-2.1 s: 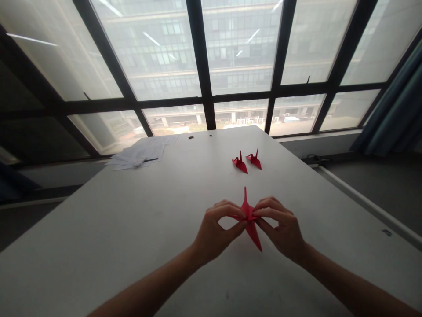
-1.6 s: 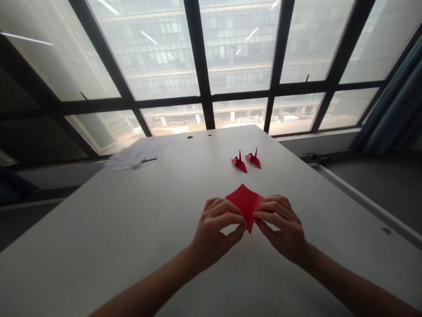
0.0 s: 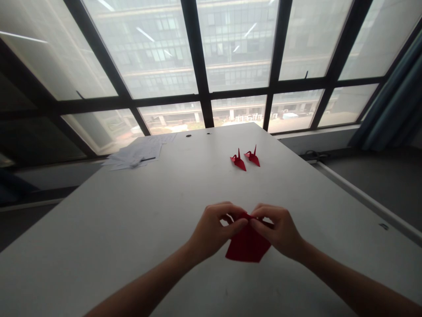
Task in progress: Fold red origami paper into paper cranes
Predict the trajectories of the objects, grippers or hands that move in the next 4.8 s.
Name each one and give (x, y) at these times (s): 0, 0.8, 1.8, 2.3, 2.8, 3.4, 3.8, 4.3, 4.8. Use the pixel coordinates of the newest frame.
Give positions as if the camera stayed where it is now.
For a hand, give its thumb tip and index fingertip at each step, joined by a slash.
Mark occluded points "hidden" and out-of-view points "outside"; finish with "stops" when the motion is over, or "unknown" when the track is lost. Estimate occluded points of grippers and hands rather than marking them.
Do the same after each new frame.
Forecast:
red origami paper: (248, 240) (246, 227) (243, 213) (240, 202) (241, 203) (242, 216) (246, 220) (246, 222) (241, 221)
left hand: (246, 221)/(248, 218) (235, 204)/(233, 211) (232, 200)/(235, 203) (236, 205)/(237, 206) (238, 208)/(239, 206) (238, 206)/(237, 204) (240, 222)/(249, 209) (239, 226)/(243, 207) (236, 229)/(243, 213)
right hand: (251, 220)/(249, 225) (249, 211)/(248, 215) (249, 213)/(246, 212) (244, 218)/(242, 225) (244, 222)/(246, 230) (250, 208)/(251, 197) (255, 215)/(251, 203) (251, 223)/(240, 207) (251, 223)/(245, 221)

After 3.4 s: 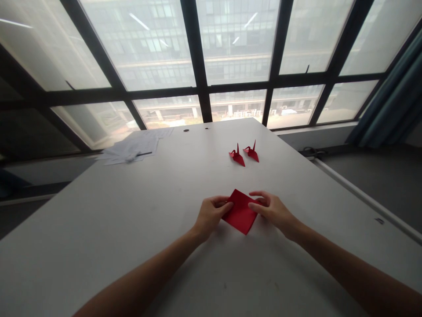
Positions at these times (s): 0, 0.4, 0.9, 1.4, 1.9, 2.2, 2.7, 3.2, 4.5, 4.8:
left hand: (236, 202)/(235, 199) (238, 217)/(247, 204) (238, 221)/(242, 203) (234, 224)/(241, 208) (238, 223)/(239, 202) (240, 223)/(240, 202) (242, 225)/(238, 200) (237, 218)/(240, 201) (250, 244)/(247, 211) (243, 218)/(241, 198)
right hand: (249, 203)/(250, 193) (254, 211)/(250, 198) (250, 218)/(239, 202) (249, 218)/(244, 217) (247, 214)/(239, 199) (243, 226)/(236, 201) (242, 235)/(244, 205) (235, 235)/(235, 205) (244, 215)/(237, 197) (241, 218)/(236, 198)

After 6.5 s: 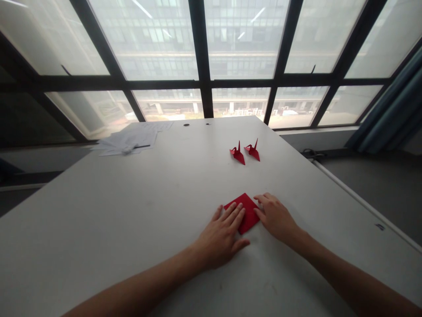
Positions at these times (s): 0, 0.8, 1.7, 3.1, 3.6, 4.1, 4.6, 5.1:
red origami paper: (242, 213) (247, 207) (234, 207) (241, 215) (241, 216) stops
left hand: (250, 243)/(247, 210) (242, 224)/(243, 201) (223, 188)/(234, 197) (232, 210)/(240, 196) (255, 252)/(248, 214) (255, 259)/(251, 217) (250, 245)/(242, 208) (253, 255)/(245, 212)
right hand: (258, 208)/(253, 199) (255, 206)/(255, 204) (251, 212)/(236, 210) (250, 209)/(245, 199) (252, 206)/(246, 211) (251, 201)/(246, 187) (247, 212)/(237, 198) (249, 217)/(240, 200)

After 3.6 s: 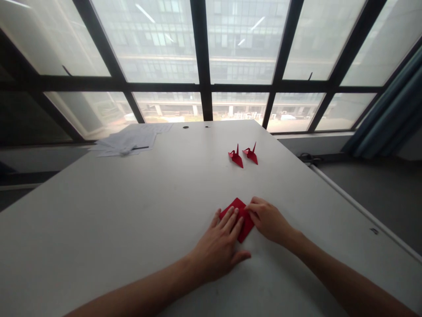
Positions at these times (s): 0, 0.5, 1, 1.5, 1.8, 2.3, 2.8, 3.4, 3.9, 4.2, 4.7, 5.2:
left hand: (252, 256)/(246, 218) (252, 264)/(249, 221) (248, 249)/(240, 212) (250, 260)/(243, 216) (247, 244)/(240, 217) (242, 241)/(242, 217) (244, 245)/(242, 218) (232, 231)/(239, 210) (230, 230)/(239, 209) (229, 231)/(239, 210) (231, 230)/(238, 209) (238, 235)/(249, 218)
right hand: (249, 210)/(244, 214) (249, 204)/(244, 191) (245, 216)/(236, 202) (247, 221)/(239, 204) (263, 196)/(260, 195) (257, 209)/(252, 210) (252, 220)/(245, 213) (250, 226)/(239, 207) (254, 227)/(247, 204) (259, 245)/(244, 221) (263, 245)/(249, 232) (249, 244)/(242, 224)

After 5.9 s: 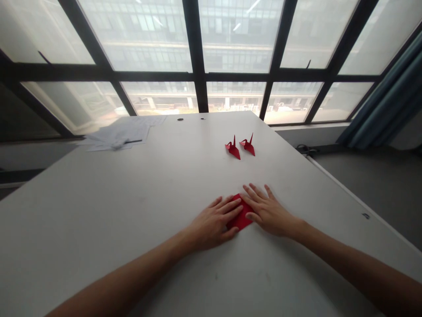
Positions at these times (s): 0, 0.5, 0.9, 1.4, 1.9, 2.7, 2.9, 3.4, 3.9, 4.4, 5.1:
left hand: (237, 230)/(247, 207) (235, 230)/(246, 215) (233, 223)/(242, 220) (230, 217)/(236, 212) (228, 219)/(234, 203) stops
right hand: (247, 213)/(239, 195) (248, 199)/(244, 193) (251, 203)/(249, 199) (250, 206)/(245, 205) (246, 213)/(234, 208) (245, 215)/(233, 211) (246, 215)/(233, 211) (246, 216)/(233, 210) stops

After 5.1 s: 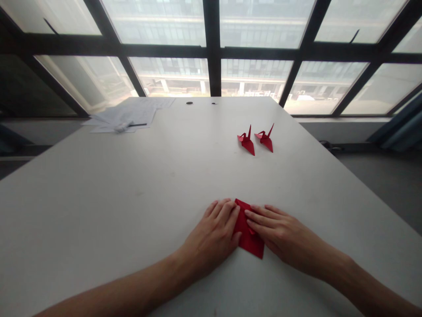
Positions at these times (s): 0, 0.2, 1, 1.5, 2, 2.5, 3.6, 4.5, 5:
left hand: (237, 231)/(242, 209) (238, 231)/(244, 210) (240, 231)/(244, 210) (240, 231)/(246, 209) (242, 232)/(248, 210) (240, 230)/(252, 214) (249, 251)/(255, 228) (245, 245)/(255, 231) (243, 244)/(257, 230)
right hand: (262, 232)/(243, 225) (262, 233)/(243, 225) (264, 233)/(244, 225) (266, 243)/(244, 224) (271, 260)/(250, 224) (268, 238)/(255, 226) (270, 255)/(257, 230) (268, 238)/(260, 234) (268, 235)/(266, 237)

